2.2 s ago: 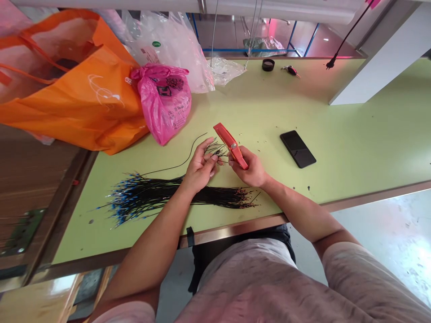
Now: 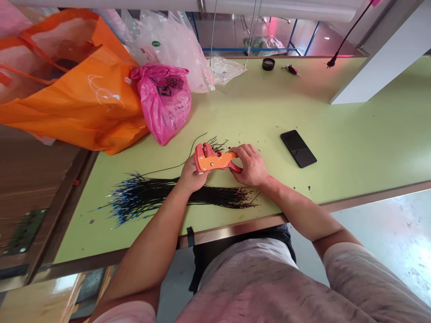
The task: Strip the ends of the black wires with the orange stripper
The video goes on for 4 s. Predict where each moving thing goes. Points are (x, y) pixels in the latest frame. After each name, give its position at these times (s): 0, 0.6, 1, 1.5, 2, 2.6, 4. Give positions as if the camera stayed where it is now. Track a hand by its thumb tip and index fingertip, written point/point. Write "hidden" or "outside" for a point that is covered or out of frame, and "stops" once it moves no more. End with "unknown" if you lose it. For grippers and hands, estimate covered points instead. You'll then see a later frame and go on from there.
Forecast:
orange wire stripper: (216, 161) (242, 133) (256, 125) (266, 118) (267, 117) (264, 116) (236, 136)
left hand: (220, 163)/(212, 161) (218, 160)/(216, 143) (220, 159)/(219, 147) (217, 167)/(206, 143) (202, 153)/(197, 143) (223, 189)/(222, 187) (226, 163)/(221, 163)
right hand: (225, 164)/(227, 154) (234, 150)/(236, 147) (243, 139)/(245, 139) (251, 133)/(252, 132) (251, 131)/(252, 131) (250, 128)/(249, 130) (231, 158)/(233, 150)

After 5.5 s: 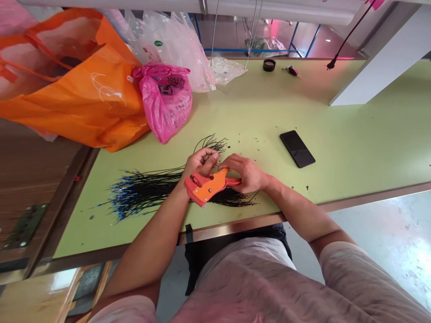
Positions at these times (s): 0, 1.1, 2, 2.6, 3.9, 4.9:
orange wire stripper: (211, 187) (216, 159) (229, 144) (218, 159) (214, 171) (216, 163)
left hand: (223, 155)/(216, 158) (222, 166)/(211, 162) (217, 158)/(215, 155) (219, 161)/(212, 158) (218, 157)/(213, 157) (215, 161)/(214, 158)
right hand: (225, 183)/(217, 174) (228, 162)/(227, 152) (229, 158)/(234, 151) (227, 168)/(226, 155) (227, 171)/(223, 160) (226, 164)/(227, 154)

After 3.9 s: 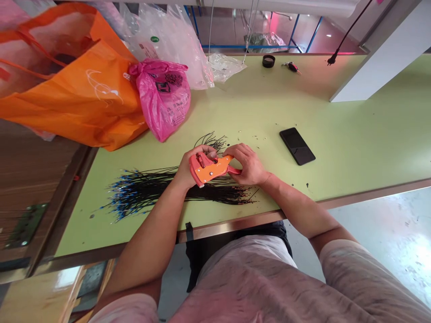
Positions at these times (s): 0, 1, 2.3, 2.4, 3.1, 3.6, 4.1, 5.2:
orange wire stripper: (213, 170) (215, 161) (225, 148) (225, 148) (223, 156) (231, 142) (227, 147) (215, 162)
small bunch of black wires: (197, 166) (194, 165) (199, 158) (198, 157) (196, 159) (205, 167) (199, 161) (194, 167)
left hand: (218, 155)/(212, 155) (214, 159)/(213, 156) (210, 147)/(209, 146) (208, 146)/(206, 145) (202, 146)/(204, 147) (226, 171)/(223, 169) (217, 156)/(215, 156) (217, 163)/(212, 158)
right hand: (226, 169)/(222, 158) (225, 162)/(226, 152) (228, 172)/(227, 165) (229, 175)/(227, 168) (229, 180)/(228, 173) (229, 171)/(230, 163) (231, 162)/(228, 150) (227, 163)/(225, 151)

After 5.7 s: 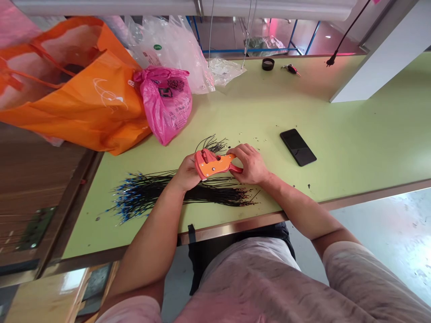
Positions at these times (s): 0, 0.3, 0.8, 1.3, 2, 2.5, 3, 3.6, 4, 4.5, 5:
orange wire stripper: (216, 164) (216, 164) (228, 146) (221, 164) (226, 153) (228, 147) (221, 154) (215, 163) (214, 168) (213, 169) (221, 154)
left hand: (219, 166)/(214, 162) (219, 165)/(215, 162) (215, 155)/(212, 156) (214, 155)/(211, 155) (222, 175)/(220, 172) (221, 180)/(218, 177) (210, 156)/(208, 158) (216, 166)/(211, 161) (214, 168)/(212, 163) (212, 172)/(212, 164) (215, 164)/(209, 164)
right hand: (228, 168)/(226, 156) (228, 169)/(227, 157) (226, 163)/(231, 158) (229, 187)/(228, 180) (228, 183)/(224, 178) (227, 177)/(224, 171) (232, 164)/(229, 152) (228, 167)/(225, 156) (226, 168)/(223, 157) (225, 168)/(223, 157) (225, 168)/(228, 162)

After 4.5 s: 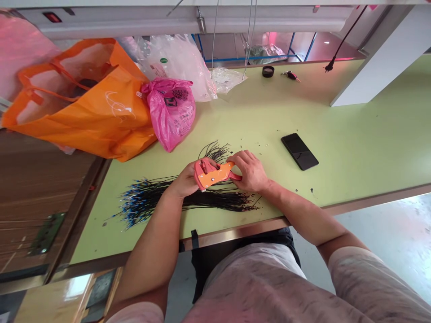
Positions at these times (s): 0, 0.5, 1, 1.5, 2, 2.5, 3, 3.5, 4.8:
orange wire stripper: (215, 174) (224, 159) (231, 152) (230, 157) (234, 149) (236, 146) (247, 134) (246, 134) (220, 167)
small bunch of black wires: (196, 175) (199, 170) (192, 161) (196, 164) (206, 175) (209, 178) (211, 177) (213, 178) (199, 171)
left hand: (215, 177)/(215, 169) (217, 169)/(212, 169) (201, 149)/(194, 152) (207, 153)/(206, 150) (224, 177)/(226, 172) (225, 184)/(226, 180) (224, 180)/(225, 177) (226, 179)/(224, 181) (221, 170)/(214, 164)
right hand: (227, 173)/(226, 162) (227, 173)/(230, 167) (232, 177)/(232, 170) (235, 186)/(229, 179) (233, 179)/(231, 169) (234, 176)/(233, 168) (240, 163)/(239, 154) (239, 163)/(238, 153) (234, 172)/(229, 160)

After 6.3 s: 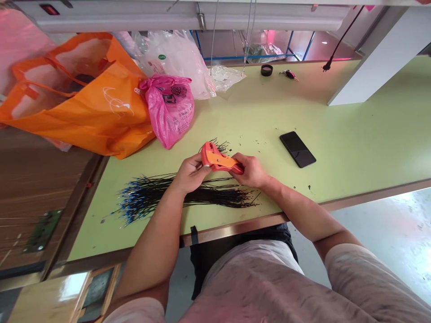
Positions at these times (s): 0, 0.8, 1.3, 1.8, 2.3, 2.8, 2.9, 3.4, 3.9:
orange wire stripper: (221, 160) (245, 132) (244, 134) (237, 140) (221, 163) (219, 166) (218, 166) (217, 169) (216, 169)
small bunch of black wires: (199, 169) (208, 169) (212, 178) (207, 168) (198, 167) (198, 169) stops
left hand: (219, 167)/(215, 163) (217, 168)/(228, 171) (225, 180)/(225, 180) (224, 168)/(220, 168) (218, 161)/(213, 160) (219, 168)/(216, 164) (220, 170)/(216, 165) (218, 168)/(215, 164) (218, 173)/(216, 165)
right hand: (227, 169)/(231, 166) (236, 154)/(240, 148) (234, 155)/(239, 148) (232, 161)/(236, 154) (233, 171)/(229, 159) (231, 172)/(226, 160) (231, 172)/(226, 160) (227, 169)/(225, 159) (224, 168)/(225, 158)

